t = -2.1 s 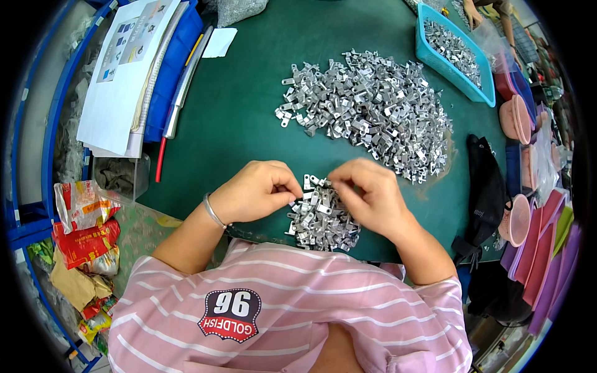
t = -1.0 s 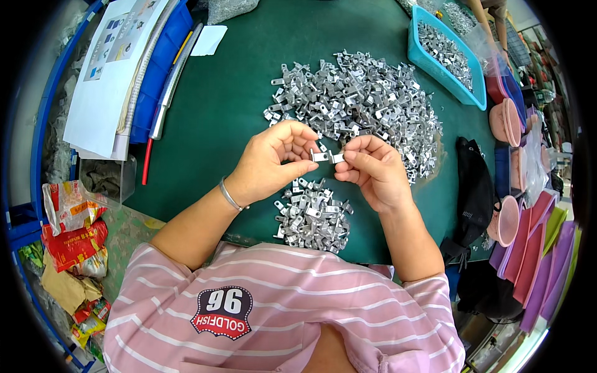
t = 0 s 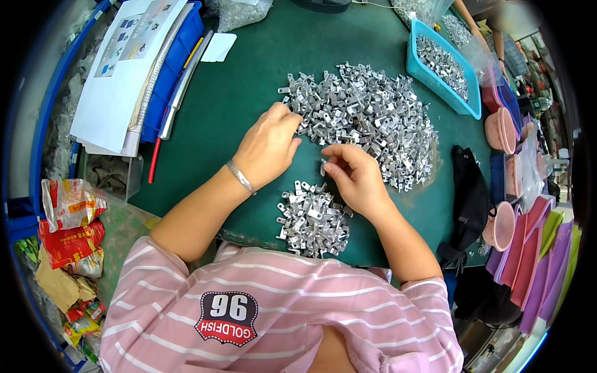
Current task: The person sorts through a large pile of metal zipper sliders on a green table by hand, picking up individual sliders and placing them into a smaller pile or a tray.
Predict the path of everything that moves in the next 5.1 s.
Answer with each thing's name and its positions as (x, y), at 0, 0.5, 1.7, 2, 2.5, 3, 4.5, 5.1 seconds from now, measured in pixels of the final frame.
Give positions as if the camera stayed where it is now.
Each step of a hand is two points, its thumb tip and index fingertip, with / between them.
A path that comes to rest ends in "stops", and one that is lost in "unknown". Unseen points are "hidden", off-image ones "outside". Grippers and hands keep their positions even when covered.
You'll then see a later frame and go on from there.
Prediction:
silver metal slider piece: (324, 167) (345, 174) hidden hidden hidden hidden hidden hidden
silver metal slider piece: hidden hidden (329, 143) (338, 160) hidden hidden hidden hidden
silver metal slider piece: hidden hidden hidden hidden hidden hidden (339, 153) (337, 172)
left hand: (294, 134)/(298, 124) (302, 142)/(301, 139) (304, 138)/(304, 127) (303, 135)/(303, 129) (307, 160)/(306, 157) (307, 168)/(308, 158) (312, 147)/(308, 139) (302, 158)/(305, 149)
right hand: (327, 166)/(326, 157) (349, 171)/(335, 169) (338, 147)/(333, 138) (352, 163)/(345, 153) (348, 166)/(343, 156) (345, 162)/(341, 157) (346, 150)/(343, 142) (346, 167)/(340, 161)

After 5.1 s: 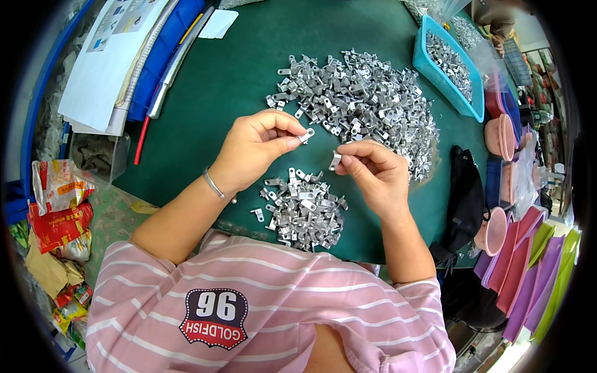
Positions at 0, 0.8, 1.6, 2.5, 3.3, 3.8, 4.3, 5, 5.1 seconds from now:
silver metal slider piece: hidden (280, 107) (279, 107) (284, 127) hidden hidden hidden hidden hidden
silver metal slider piece: hidden hidden hidden hidden (282, 113) (294, 138) (301, 155) hidden hidden
silver metal slider piece: hidden hidden hidden hidden (310, 131) (312, 147) (317, 157) hidden hidden
left hand: (299, 144)/(302, 135) (283, 195)/(286, 189) (275, 116)/(277, 99) (267, 124)/(276, 122) (282, 159)/(283, 152) (289, 137)/(294, 131) (291, 153)/(300, 144) (282, 145)/(289, 138) (281, 112)/(285, 104)
right hand: (345, 157)/(339, 150) (316, 164)/(315, 149) (300, 129)/(300, 124) (311, 124)/(310, 115) (321, 159)/(319, 150) (315, 150)/(312, 139) (324, 155)/(317, 145) (318, 139)/(309, 127) (314, 129)/(312, 121)

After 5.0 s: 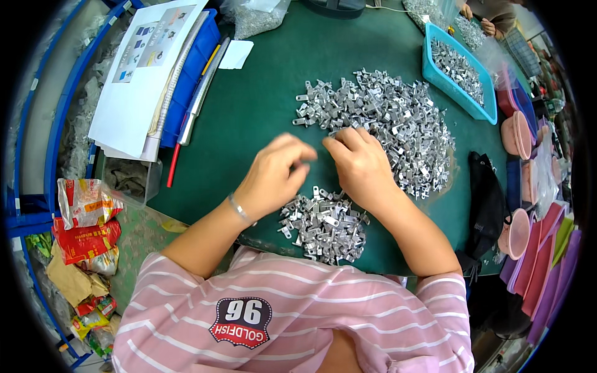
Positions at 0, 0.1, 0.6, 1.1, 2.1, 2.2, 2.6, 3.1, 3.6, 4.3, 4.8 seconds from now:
silver metal slider piece: (301, 121) (304, 120) (317, 146) (321, 158) hidden hidden hidden hidden hidden hidden hidden
left hand: (305, 166)/(311, 160) (302, 135)/(304, 128) (313, 153)/(308, 150) (315, 163)/(316, 159) (320, 178)/(321, 166) (328, 157)/(327, 143) (319, 165)/(321, 155) (324, 178)/(330, 165) (312, 177)/(329, 168) (319, 171)/(330, 158) (322, 203)/(326, 201)
right hand: (337, 159)/(328, 148) (333, 150)/(331, 142) (339, 161)/(334, 148) (338, 174)/(338, 161) (353, 178)/(350, 171) (356, 161)/(351, 149) (354, 162)/(349, 146) (355, 175)/(354, 171) (341, 199)/(333, 197) (354, 154)/(352, 151) (348, 199)/(344, 193)

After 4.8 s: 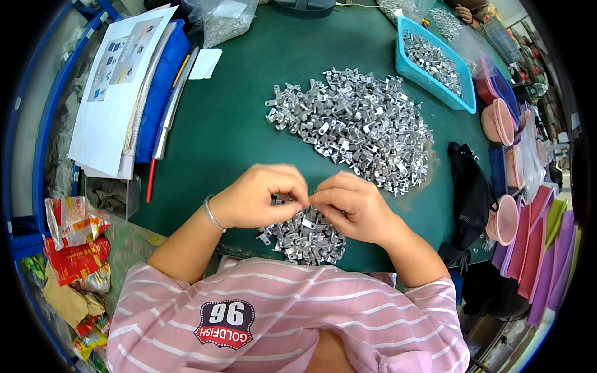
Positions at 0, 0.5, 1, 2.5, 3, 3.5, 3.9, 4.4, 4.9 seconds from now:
left hand: (298, 207)/(302, 205) (325, 154)/(335, 140) (327, 137)/(330, 129) (318, 205)/(317, 201) (317, 206)/(316, 201) (318, 204)/(317, 200) (318, 205)/(317, 202) (321, 209)/(320, 205) (321, 202)/(318, 198)
right hand: (324, 201)/(319, 196) (370, 138)/(368, 125) (356, 167)/(361, 154) (371, 197)/(373, 186) (367, 194)/(371, 187) (367, 194)/(374, 188) (373, 191)/(378, 186) stops

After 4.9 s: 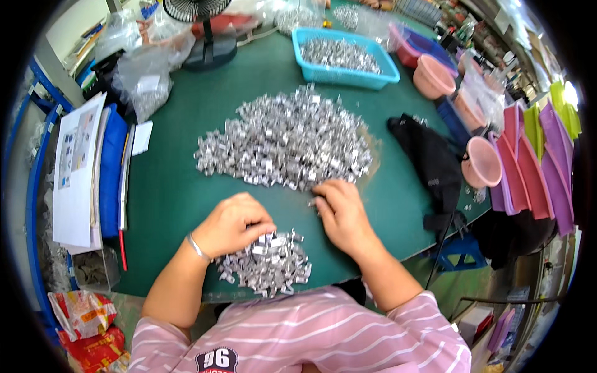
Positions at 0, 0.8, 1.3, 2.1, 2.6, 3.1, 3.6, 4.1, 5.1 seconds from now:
silver metal slider piece: hidden (325, 218) (322, 223) (328, 230) hidden hidden hidden hidden hidden
silver metal slider piece: hidden (319, 221) (319, 221) (319, 221) (319, 221) (324, 224) (304, 243) hidden hidden
silver metal slider piece: hidden (313, 208) (313, 208) (313, 208) (313, 208) (313, 208) (313, 208) (315, 219) (325, 227)
right hand: (319, 201)/(319, 191) (337, 225)/(335, 214) (330, 224)/(332, 216) (334, 234)/(335, 228) (329, 231)/(328, 225) (332, 227)/(330, 225) (316, 243)/(314, 242) (320, 224)/(318, 216) (334, 229)/(329, 226)

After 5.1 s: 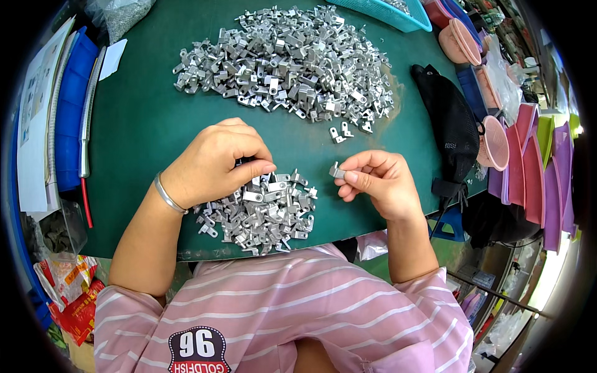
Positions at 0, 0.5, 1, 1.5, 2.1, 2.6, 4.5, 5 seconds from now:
silver metal slider piece: (336, 135) (333, 155) (323, 185) hidden hidden hidden hidden hidden
silver metal slider piece: (346, 130) (346, 130) (346, 130) (343, 149) (323, 190) (328, 196) hidden hidden
silver metal slider piece: hidden hidden hidden hidden hidden (355, 146) (331, 191) (331, 191)
silver metal slider piece: hidden hidden hidden hidden hidden (363, 129) (363, 129) (352, 146)
right hand: (346, 175)/(339, 170) (344, 155)/(340, 145) (336, 185)/(329, 181) (350, 154)/(344, 146) (337, 195)/(332, 188) (361, 149)/(360, 140) (339, 163)/(340, 153) (359, 146)/(353, 137)

